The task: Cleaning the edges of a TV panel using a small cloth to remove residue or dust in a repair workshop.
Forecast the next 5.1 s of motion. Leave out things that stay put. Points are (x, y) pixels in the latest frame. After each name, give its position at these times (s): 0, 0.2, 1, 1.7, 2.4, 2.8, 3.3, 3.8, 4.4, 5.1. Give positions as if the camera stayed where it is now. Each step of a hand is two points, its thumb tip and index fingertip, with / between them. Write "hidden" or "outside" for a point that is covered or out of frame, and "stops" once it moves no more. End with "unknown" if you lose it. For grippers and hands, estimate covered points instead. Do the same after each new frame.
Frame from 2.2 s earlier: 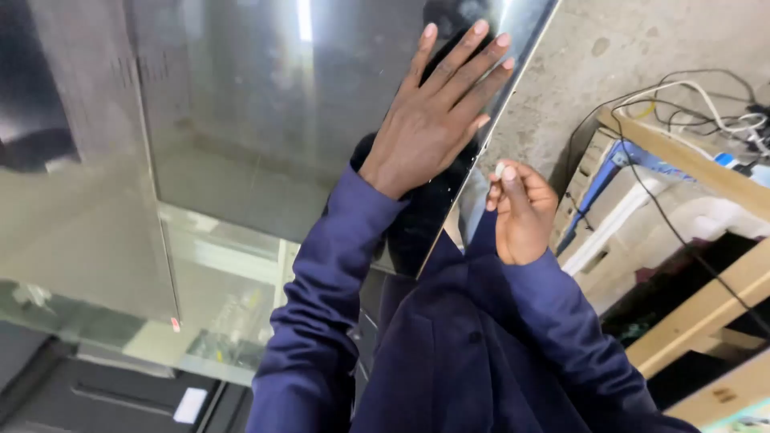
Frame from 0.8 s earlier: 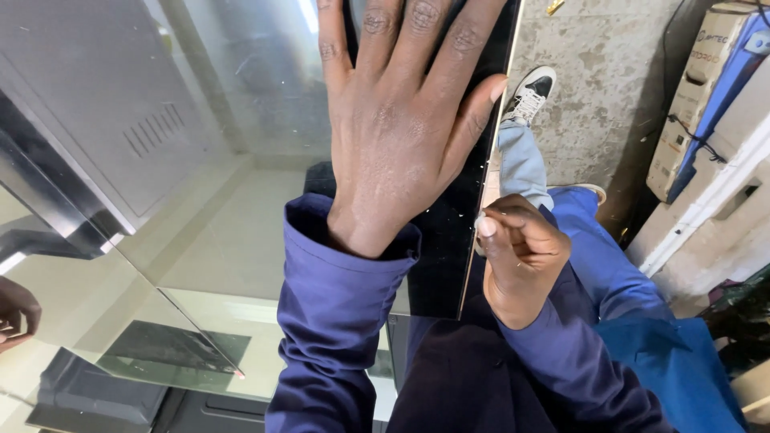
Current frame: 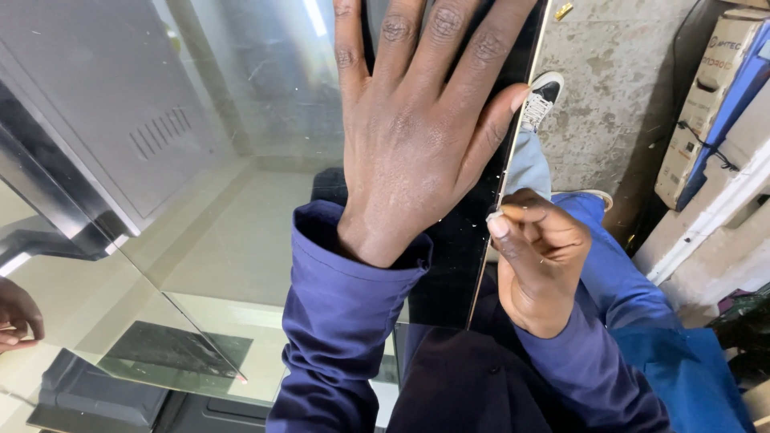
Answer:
small white cloth: (493, 218) (499, 190) (501, 177) (493, 217) (488, 243) (493, 247) (495, 248) (496, 248) hidden hidden
left hand: (532, 81)/outside (531, 82)/outside (529, 80)/outside (521, 78)/outside (533, 79)/outside (544, 86)/outside (543, 98)/outside (543, 92)/outside (542, 283)/(518, 243) (528, 272)/(572, 216)
right hand: (492, 223)/(503, 222) (504, 191)/(505, 193) (506, 172)/(510, 188) (492, 216)/(504, 235) (488, 242)/(490, 246) (494, 246)/(499, 252) (493, 246)/(498, 252) (496, 246)/(500, 251) (539, 272)/(526, 254) (553, 216)/(525, 192)

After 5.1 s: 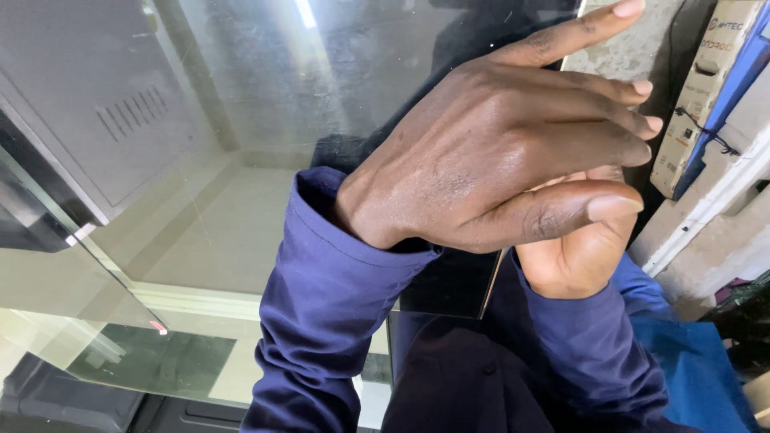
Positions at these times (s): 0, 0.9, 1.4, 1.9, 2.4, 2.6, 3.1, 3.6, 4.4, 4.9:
small white cloth: hidden (595, 176) (587, 188) hidden hidden hidden hidden (522, 200) hidden hidden
left hand: (615, 207)/(643, 153) (627, 205)/(665, 131) (632, 203)/(664, 133) (627, 216)/(623, 177) (640, 276)/(599, 252) (639, 279)/(580, 249) (591, 279)/(658, 213) (557, 251)/(654, 140) (546, 134)/(632, 50) (557, 123)/(636, 47)
right hand: (604, 165)/(563, 143) (590, 184)/(581, 131) (591, 204)/(546, 198) (537, 214)/(543, 211) (567, 240)/(542, 220) (569, 250)/(533, 220) (536, 224)/(541, 253) (518, 210)/(517, 200) (519, 188)/(522, 212) (528, 167)/(530, 188)

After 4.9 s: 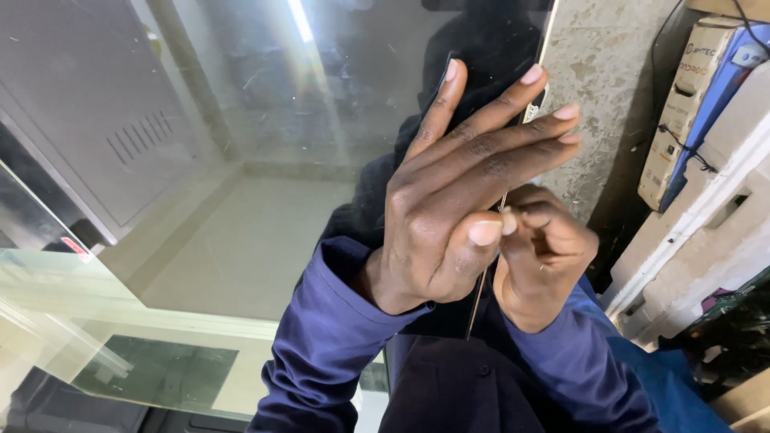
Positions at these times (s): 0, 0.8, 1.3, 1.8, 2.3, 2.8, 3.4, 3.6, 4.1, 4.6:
small white cloth: hidden hidden hidden (507, 196) hidden hidden hidden hidden (496, 250) hidden
right hand: (502, 215)/(505, 231) (498, 209)/(503, 226) (500, 229)/(507, 253) (508, 200)/(505, 216) (499, 236)/(508, 255) (496, 248)/(498, 269) (496, 250)/(494, 258) (500, 232)/(503, 242) (492, 257)/(499, 240) (493, 254)/(498, 252)

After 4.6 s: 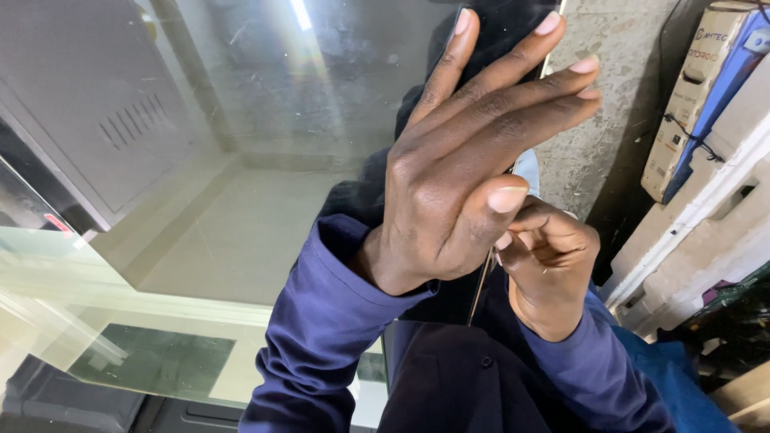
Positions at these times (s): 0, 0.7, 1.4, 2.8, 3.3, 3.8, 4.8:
left hand: (507, 202)/(591, 98) (509, 201)/(594, 99) (511, 201)/(592, 98) (511, 199)/(592, 97) (511, 199)/(591, 97) (520, 194)/(591, 96) (522, 191)/(587, 93)
right hand: (495, 235)/(500, 234) (494, 229)/(502, 243) (497, 232)/(503, 236) (497, 223)/(509, 232) (495, 220)/(509, 231) (514, 172)/(519, 179) (519, 154)/(524, 172)

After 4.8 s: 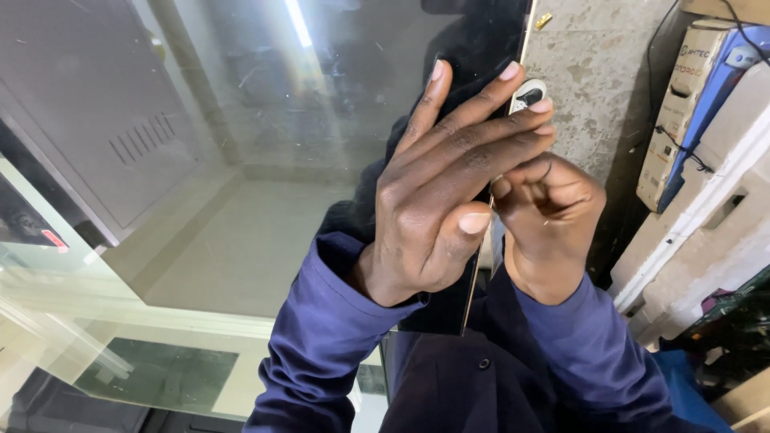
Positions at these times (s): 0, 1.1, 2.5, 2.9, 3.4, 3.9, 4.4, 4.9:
small white cloth: (494, 180) (563, 197) (558, 196) hidden hidden hidden hidden hidden
left hand: (476, 220)/(543, 132) (546, 183)/(569, 183) (547, 193)/(555, 183) (512, 185)/(538, 140) (508, 181)/(540, 139) (507, 179)/(537, 137) (502, 178)/(535, 134) (499, 175)/(533, 131)
right hand: (497, 177)/(503, 193) (558, 205)/(551, 191) (557, 206)/(557, 185) (497, 221)/(504, 206) (491, 215)/(492, 209) (492, 216)/(506, 223) (493, 198)/(502, 214) (491, 194)/(504, 208)

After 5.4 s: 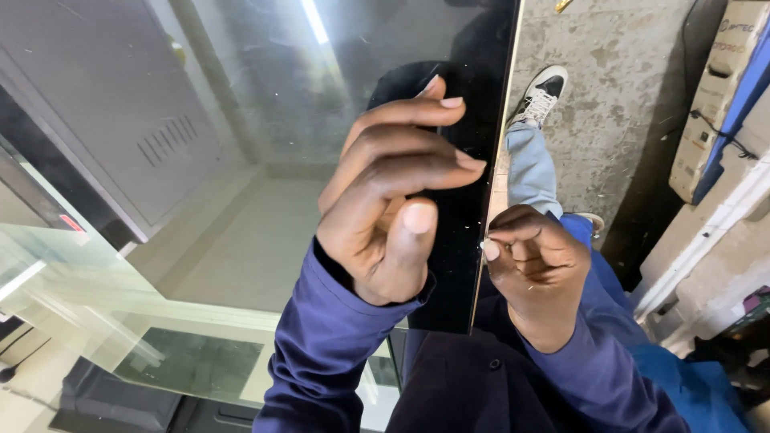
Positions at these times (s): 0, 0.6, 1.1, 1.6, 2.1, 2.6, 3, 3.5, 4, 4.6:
small white cloth: (484, 244) (480, 247) (481, 237) (479, 251) (484, 233) (479, 256) (480, 252) (498, 234) (533, 248) (517, 270)
left hand: (416, 208)/(468, 172) (422, 202)/(439, 159) (441, 191)/(446, 118) (454, 188)/(448, 116) (464, 185)/(453, 113) (462, 186)/(452, 115) (459, 187)/(452, 115) (456, 186)/(452, 114) (524, 265)/(516, 254) (511, 280)/(507, 264)
right hand: (486, 240)/(491, 241) (480, 250)/(489, 244) (481, 239)/(488, 237) (476, 253)/(486, 254) (482, 237)/(492, 235) (478, 257)/(485, 258) (487, 260)/(488, 252) (506, 234)/(506, 234) (546, 251)/(539, 233) (539, 259)/(517, 241)

